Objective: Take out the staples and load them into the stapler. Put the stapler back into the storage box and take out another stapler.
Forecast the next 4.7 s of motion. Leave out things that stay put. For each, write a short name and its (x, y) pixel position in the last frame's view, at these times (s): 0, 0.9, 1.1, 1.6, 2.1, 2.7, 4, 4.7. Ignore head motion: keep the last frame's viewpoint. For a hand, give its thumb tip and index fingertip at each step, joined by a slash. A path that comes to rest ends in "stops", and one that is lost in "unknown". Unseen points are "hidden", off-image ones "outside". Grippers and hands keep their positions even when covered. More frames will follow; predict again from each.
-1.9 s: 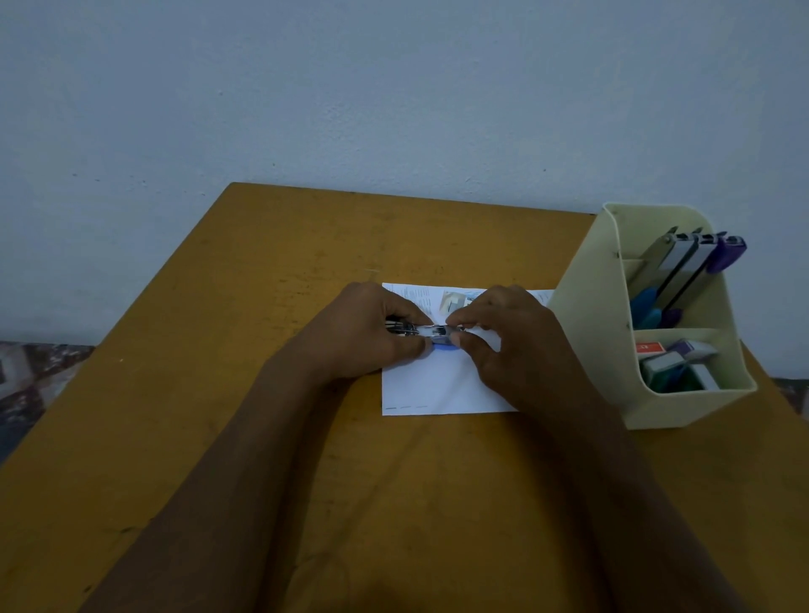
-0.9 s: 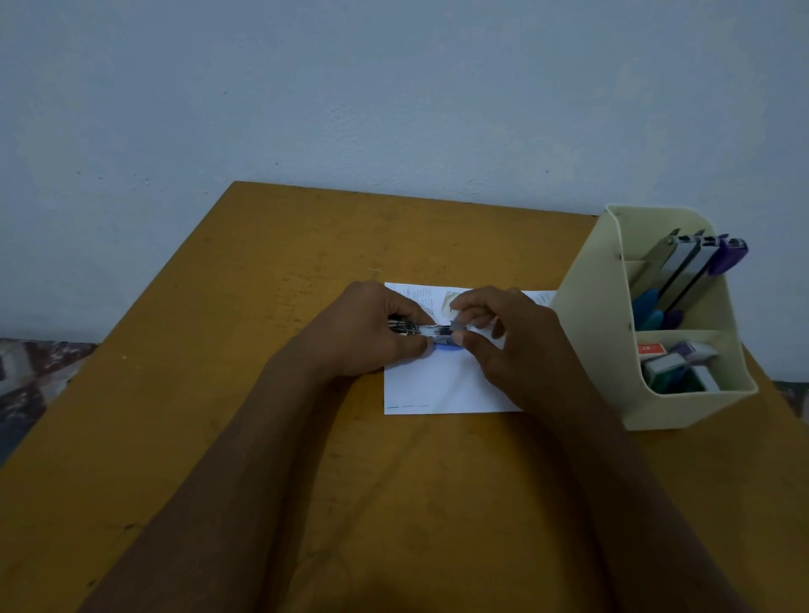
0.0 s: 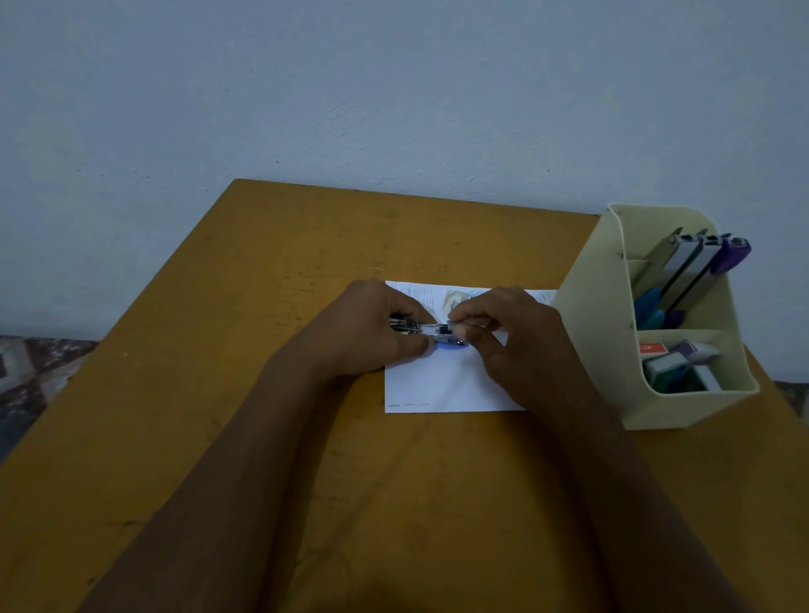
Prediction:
lavender-capped metal stapler: (430, 331) (430, 330) (430, 330) (432, 328) (435, 323) (441, 318) (354, 296) (370, 302)
small white and red staple box: (456, 301) (456, 301) (456, 301) (456, 301) (456, 301) (456, 301) (521, 305) (533, 282)
left hand: (429, 338)/(439, 325) (430, 340)/(440, 326) (431, 338)/(441, 325) (431, 339)/(438, 317) (429, 335)/(427, 313) (442, 337)/(428, 319) (372, 306)/(363, 297) (387, 315)/(380, 301)
right hand: (461, 324)/(454, 314) (456, 328)/(447, 322) (456, 329)/(451, 318) (461, 333)/(459, 319) (466, 330)/(465, 316) (463, 327)/(460, 316) (435, 311)/(446, 280) (434, 283)/(440, 279)

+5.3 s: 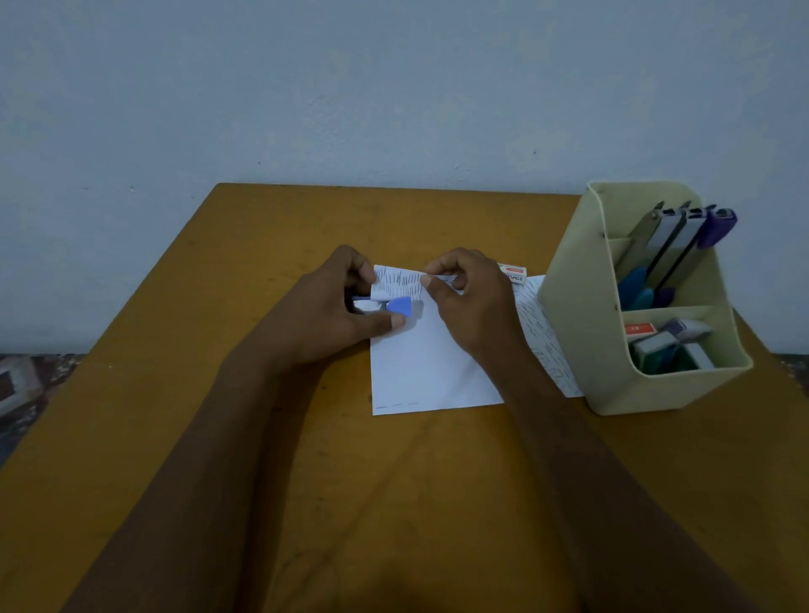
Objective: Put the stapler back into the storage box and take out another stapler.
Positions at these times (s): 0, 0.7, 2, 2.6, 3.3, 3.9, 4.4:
left hand: (403, 313)/(376, 281) (422, 314)/(409, 286) (414, 321)/(407, 290) (416, 316)/(400, 290) (419, 312)/(397, 298) (411, 308)/(399, 291) (419, 324)/(403, 288)

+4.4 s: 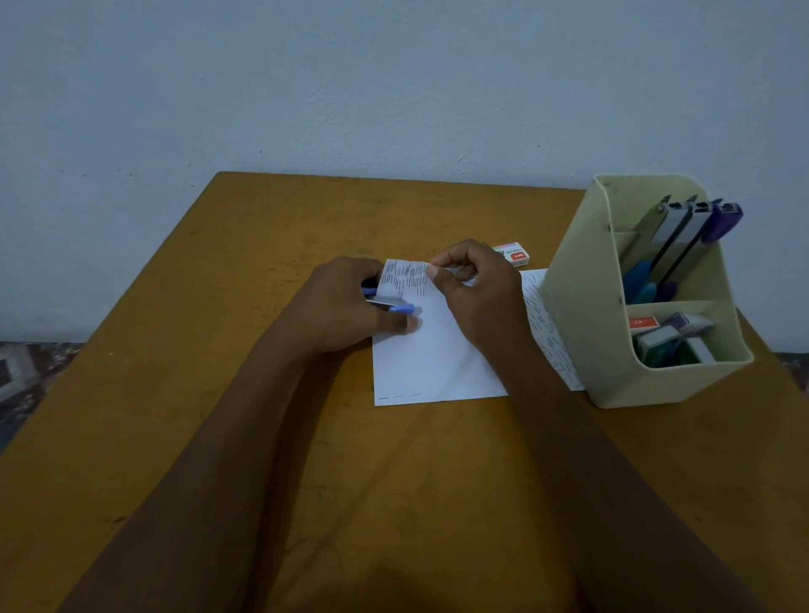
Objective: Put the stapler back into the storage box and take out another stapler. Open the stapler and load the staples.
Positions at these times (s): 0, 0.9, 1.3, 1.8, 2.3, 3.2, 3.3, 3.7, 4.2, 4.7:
lavender-capped metal stapler: (387, 301) (384, 296) (384, 297) (369, 300) (347, 256) (678, 174) (689, 184) (635, 235) (640, 246) (625, 249)
bright blue metal stapler: (652, 252) (652, 252) (652, 252) (652, 252) (652, 252) (652, 252) (652, 252) (652, 252) (652, 252) (710, 171)
left hand: (422, 315)/(406, 279) (420, 302)/(402, 288) (413, 303)/(400, 285) (400, 322)/(387, 301) (374, 275)/(370, 246) (672, 190)/(685, 135) (682, 201)/(691, 149) (638, 240)/(639, 200) (685, 209)/(666, 192) (732, 68)/(697, 90)
right hand: (430, 266)/(435, 266) (430, 267)/(434, 267) (428, 268)/(431, 268) (429, 267)/(433, 265) (427, 291)/(423, 293) (733, 229)/(702, 227) (729, 236)/(701, 228) (705, 245)/(683, 235) (700, 241)/(676, 236) (681, 211)/(699, 180)

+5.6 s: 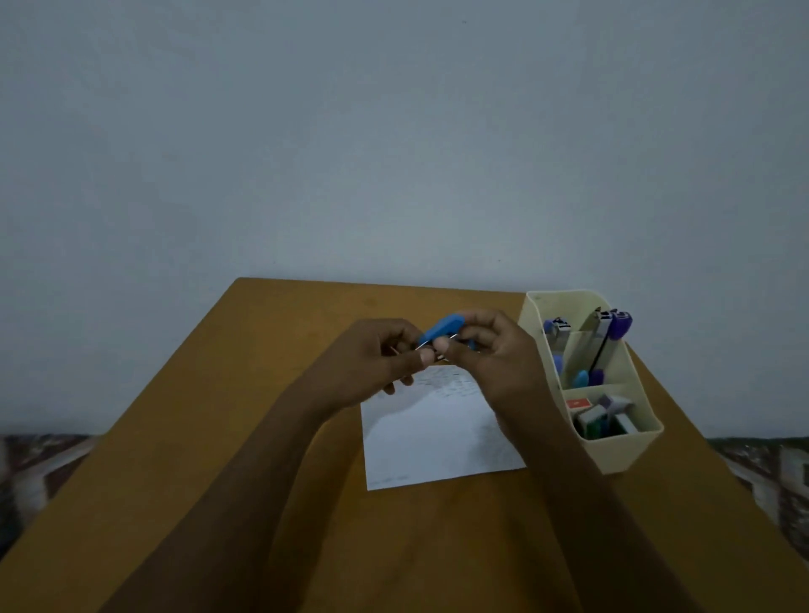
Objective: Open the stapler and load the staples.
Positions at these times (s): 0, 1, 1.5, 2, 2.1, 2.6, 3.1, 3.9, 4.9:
bright blue metal stapler: (436, 339) (421, 365) (413, 365) (403, 373) (405, 377) (412, 387) stops
left hand: (431, 350)/(429, 356) (415, 363)/(418, 379) (410, 355)/(408, 369) (386, 367)/(383, 354) (387, 375)/(384, 360) (419, 393)/(415, 359) (429, 394)/(438, 359) (405, 389)/(412, 380) (414, 391)/(410, 388)
right hand: (437, 340)/(451, 317) (437, 360)/(431, 361) (439, 363)/(435, 352) (457, 357)/(462, 345) (462, 357)/(467, 345) (461, 356)/(463, 341) (453, 361)/(450, 348) stops

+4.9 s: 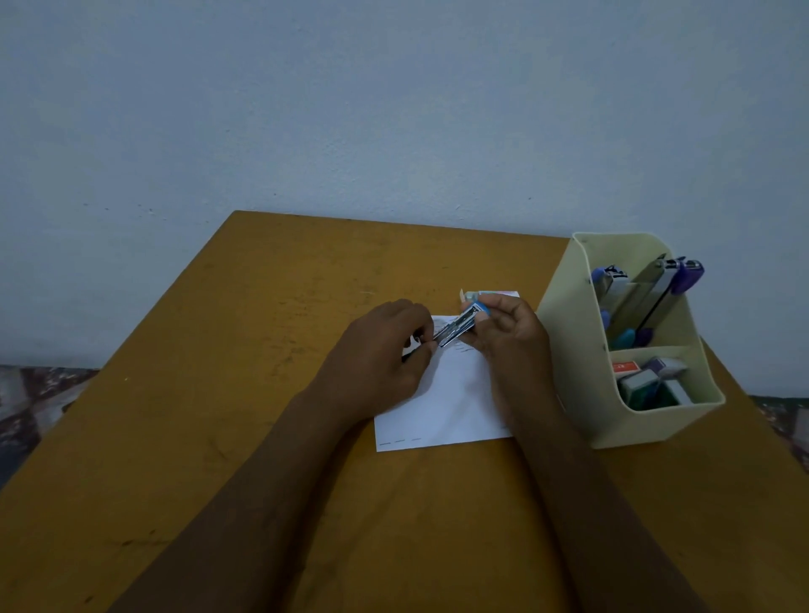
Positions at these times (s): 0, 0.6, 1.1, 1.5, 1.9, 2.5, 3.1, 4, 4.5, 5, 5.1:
bright blue metal stapler: (430, 341) (440, 348) (403, 368) stops
small white and red staple box: (490, 297) (490, 297) (490, 297) (490, 297) (490, 297) (490, 297) (490, 297) (486, 303) (472, 295) (453, 299) (451, 302)
left hand: (432, 344)/(428, 340) (438, 324)/(441, 315) (453, 324)/(456, 311) (554, 389)/(571, 383) outside outside outside (420, 300)/(427, 306) (426, 295)/(440, 286) (430, 295)/(435, 289) (426, 296)/(434, 291)
right hand: (478, 316)/(476, 298) (471, 323)/(472, 318) (499, 342)/(490, 334) (609, 424)/(610, 430) outside outside outside (498, 326)/(482, 303) (482, 306)/(472, 281) (448, 312)/(440, 284) (444, 315)/(437, 286)

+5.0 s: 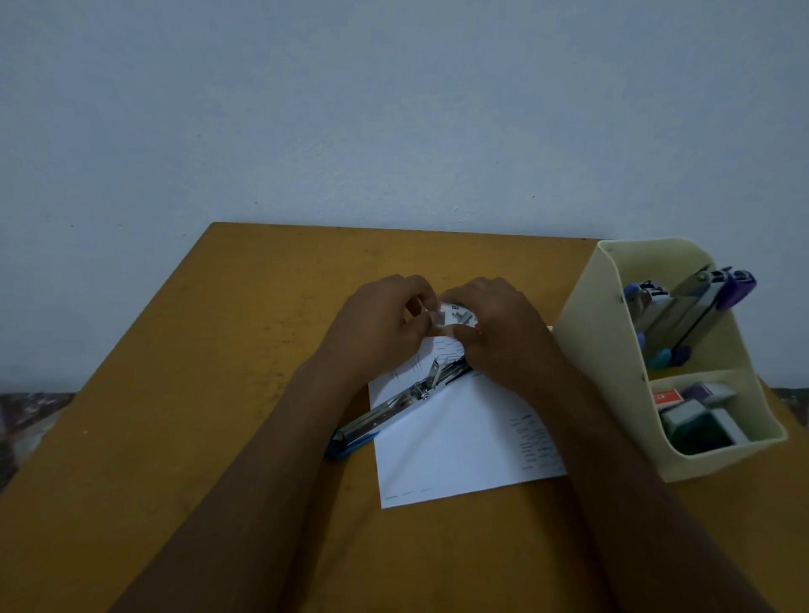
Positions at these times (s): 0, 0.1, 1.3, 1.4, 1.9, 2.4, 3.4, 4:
bright blue metal stapler: (403, 403) (403, 403) (403, 403) (403, 403) (403, 403) (410, 398) (432, 372) (431, 375)
small strip of staples: hidden hidden (439, 297) (440, 298) (440, 300) (452, 351) (447, 367) hidden
left hand: (433, 314)/(438, 307) (429, 316)/(437, 310) (432, 297)/(437, 291) (433, 299)/(434, 292) (427, 300)/(430, 292) (440, 376)/(445, 355) (424, 365)/(435, 347) (421, 367)/(433, 349)
right hand: (453, 331)/(442, 300) (449, 335)/(440, 302) (440, 307)/(446, 290) (445, 304)/(446, 293) (456, 304)/(445, 297) (467, 353)/(453, 347) (456, 370)/(443, 365) (453, 377)/(428, 370)

